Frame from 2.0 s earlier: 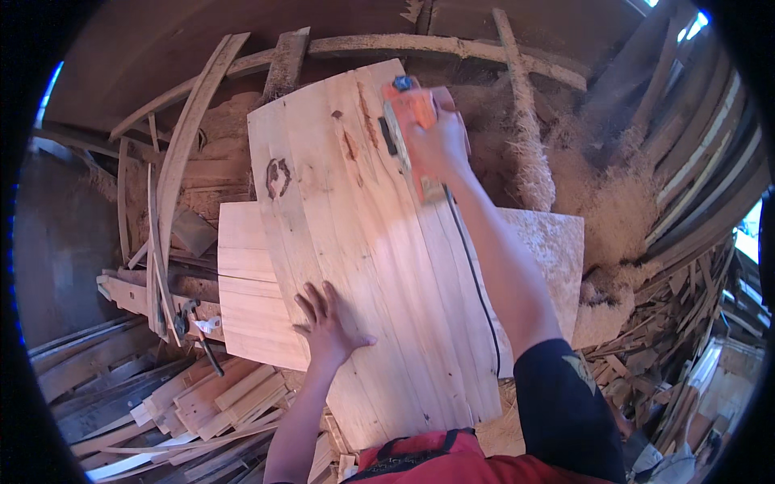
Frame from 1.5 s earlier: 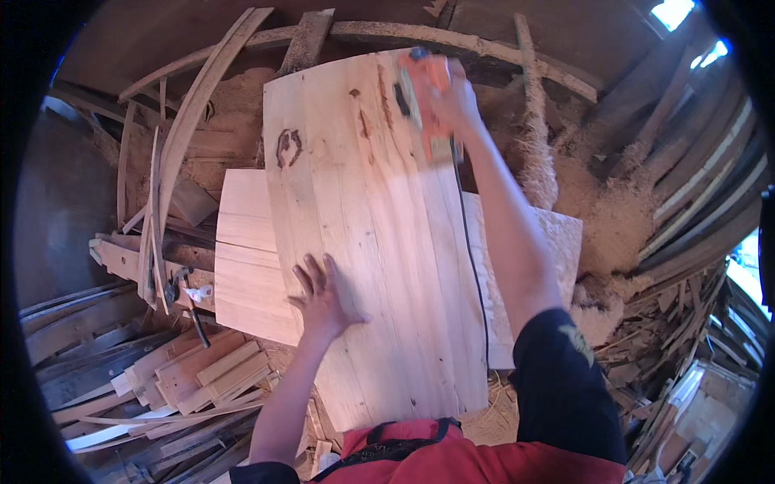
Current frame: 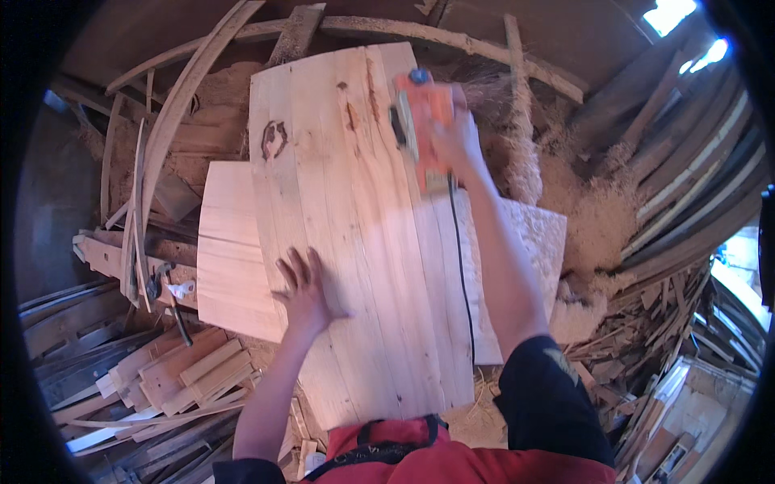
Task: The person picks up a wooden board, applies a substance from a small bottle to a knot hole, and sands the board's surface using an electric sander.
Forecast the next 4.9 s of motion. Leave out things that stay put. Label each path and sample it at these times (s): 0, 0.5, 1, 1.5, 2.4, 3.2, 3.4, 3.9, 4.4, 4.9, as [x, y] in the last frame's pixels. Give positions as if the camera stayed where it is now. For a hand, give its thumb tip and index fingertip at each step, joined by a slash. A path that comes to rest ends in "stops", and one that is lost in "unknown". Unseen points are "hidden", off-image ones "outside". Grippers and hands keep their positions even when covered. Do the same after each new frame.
wooden board with dark knot: [361, 230] [368, 253] [367, 250] [368, 263] [360, 258] [373, 288] [377, 283] [371, 284] [373, 273] [375, 263]
orange electric planer: [429, 123] [464, 398] [431, 244] [419, 204] [365, 302] [397, 440] [389, 411] [335, 225] [364, 355] [371, 378]
left hand: [355, 316]/[314, 248] [347, 300]/[309, 235] [355, 311]/[313, 243] [338, 317]/[298, 279] [319, 383]/[312, 365] [311, 372]/[315, 360] [311, 371]/[314, 359] [314, 379]/[314, 365] [311, 373]/[315, 359] [314, 372]/[316, 359]
right hand: [438, 121]/[449, 118] [459, 433]/[467, 427] [431, 266]/[438, 255] [412, 210]/[424, 196] [360, 310]/[369, 295] [393, 466]/[398, 460] [388, 448]/[394, 441] [327, 229]/[346, 215] [358, 384]/[371, 367] [368, 410]/[377, 405]

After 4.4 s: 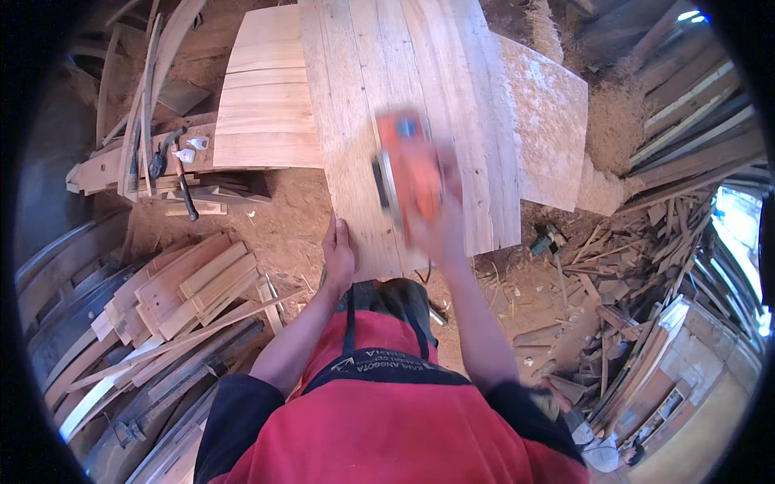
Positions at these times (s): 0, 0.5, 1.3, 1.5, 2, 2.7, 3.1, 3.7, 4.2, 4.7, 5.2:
wooden board with dark knot: [409, 103] [409, 98] [401, 104] [427, 73] [424, 98] [447, 104] [428, 111] [435, 59] [425, 73] [425, 70] [429, 59]
orange electric planer: [412, 167] [419, 197] [379, 20] [412, 142] [414, 260] [371, 100] [440, 290] [358, 30] [370, 115] [397, 209] [348, 40]
left hand: [339, 222]/[342, 211] [341, 223]/[341, 214] [366, 228]/[363, 216] [357, 219]/[367, 210] [329, 218]/[373, 225] [337, 227]/[377, 235] [342, 220]/[383, 231] [366, 222]/[373, 220] [322, 202]/[369, 203] [331, 204]/[376, 209] [381, 240]/[381, 225]
right hand: [406, 204]/[419, 185] [418, 239]/[427, 233] [383, 12]/[399, 16] [416, 164]/[423, 148] [418, 304]/[424, 292] [369, 115]/[385, 94] [440, 331]/[446, 322] [349, 31]/[362, 25] [372, 139]/[384, 120] [400, 255]/[406, 246] [342, 50]/[355, 47]

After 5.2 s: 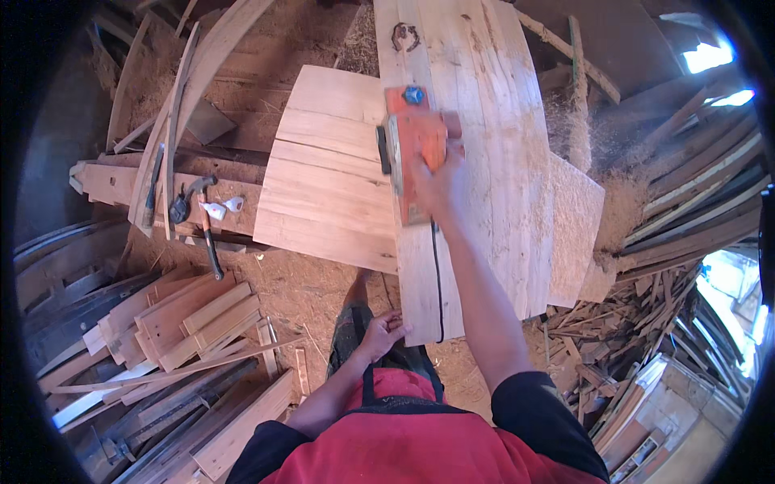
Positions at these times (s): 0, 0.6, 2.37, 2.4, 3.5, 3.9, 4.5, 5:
wooden board with dark knot: [475, 157] [472, 175] [470, 161] [470, 160] [454, 191] [456, 191] [453, 185] [431, 202]
orange electric planer: [418, 143] [417, 215] [455, 310] [452, 303] [427, 258] [390, 147] [425, 265] [379, 41]
left hand: [409, 327]/[408, 312] [362, 279]/[402, 291] [397, 326]/[402, 314] [399, 327]/[403, 315] [423, 355]/[421, 346] [421, 358]/[419, 347] stops
right hand: [412, 156]/[421, 150] [416, 241]/[433, 223] [453, 345]/[458, 333] [452, 339]/[457, 328] [429, 302]/[433, 292] [393, 170]/[406, 151] [425, 307]/[429, 297] [374, 40]/[393, 39]

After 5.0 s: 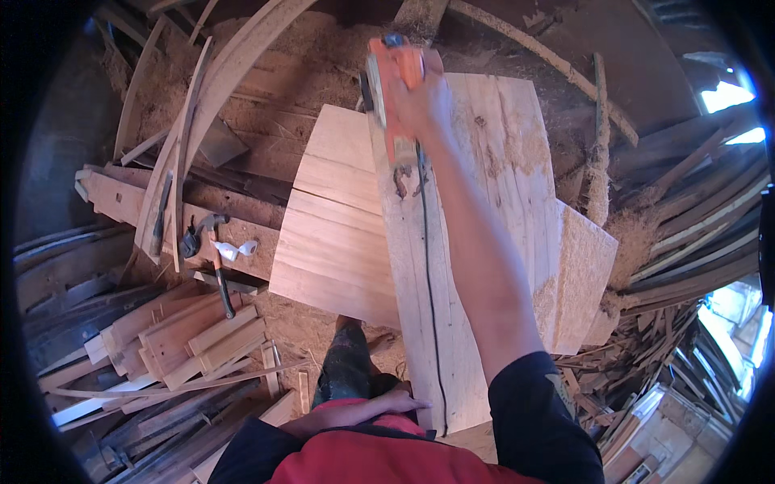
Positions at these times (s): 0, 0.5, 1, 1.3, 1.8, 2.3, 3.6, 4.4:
wooden board with dark knot: [442, 248] [469, 231] [474, 223] [457, 246] [472, 227] [475, 222] [439, 251] [458, 244]
orange electric planer: [400, 91] [439, 356] [390, 139] [405, 103] [431, 355] [381, 140] [415, 89] [472, 255]
left hand: [430, 404]/[429, 391] [426, 408]/[424, 401] [429, 409]/[415, 403] [427, 411]/[421, 404] [428, 419]/[426, 411] [429, 419]/[411, 418] [417, 400]/[417, 391] [380, 224]/[366, 204]
right hand: [395, 90]/[414, 88] [434, 393]/[440, 384] [385, 146]/[402, 136] [395, 107]/[410, 92] [428, 396]/[433, 392] [380, 142]/[391, 134] [404, 83]/[424, 87] [470, 292]/[477, 283]

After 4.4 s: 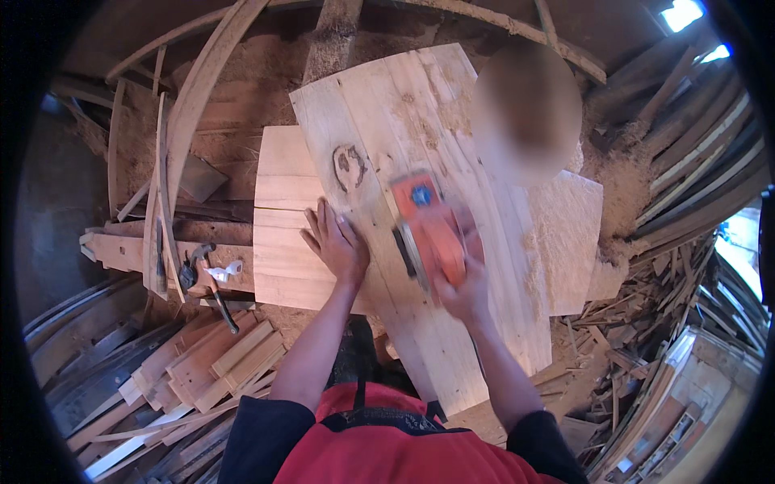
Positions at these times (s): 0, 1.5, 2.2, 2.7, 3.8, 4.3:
orange electric planer: [431, 232] [402, 69] [488, 270] [418, 62] [456, 134] [452, 107]
right hand: [435, 269]/[442, 259] [402, 66]/[417, 64] [494, 309]/[499, 298] [416, 54]/[421, 45] [473, 147]/[475, 134] [467, 117]/[477, 98]

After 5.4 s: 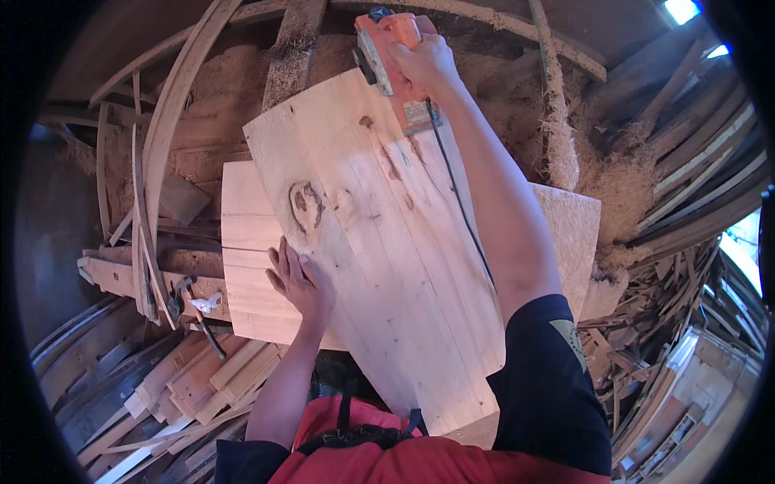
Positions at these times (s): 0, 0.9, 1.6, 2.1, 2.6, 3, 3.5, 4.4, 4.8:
wooden board with dark knot: [395, 244] [391, 249] [390, 246] [389, 242] [387, 238] [392, 257] [419, 268] [407, 241] [402, 255]
orange electric planer: [395, 63] [428, 241] [402, 143] [490, 264] [409, 70] [463, 180] [540, 400] [505, 426] hidden
right hand: [394, 51]/[401, 36] [434, 275]/[440, 260] [406, 161]/[417, 135] [501, 305]/[505, 287] [412, 55]/[421, 53] [474, 189]/[477, 169] [565, 412]/[546, 399] [519, 433]/[513, 427] [514, 401]/[514, 397]

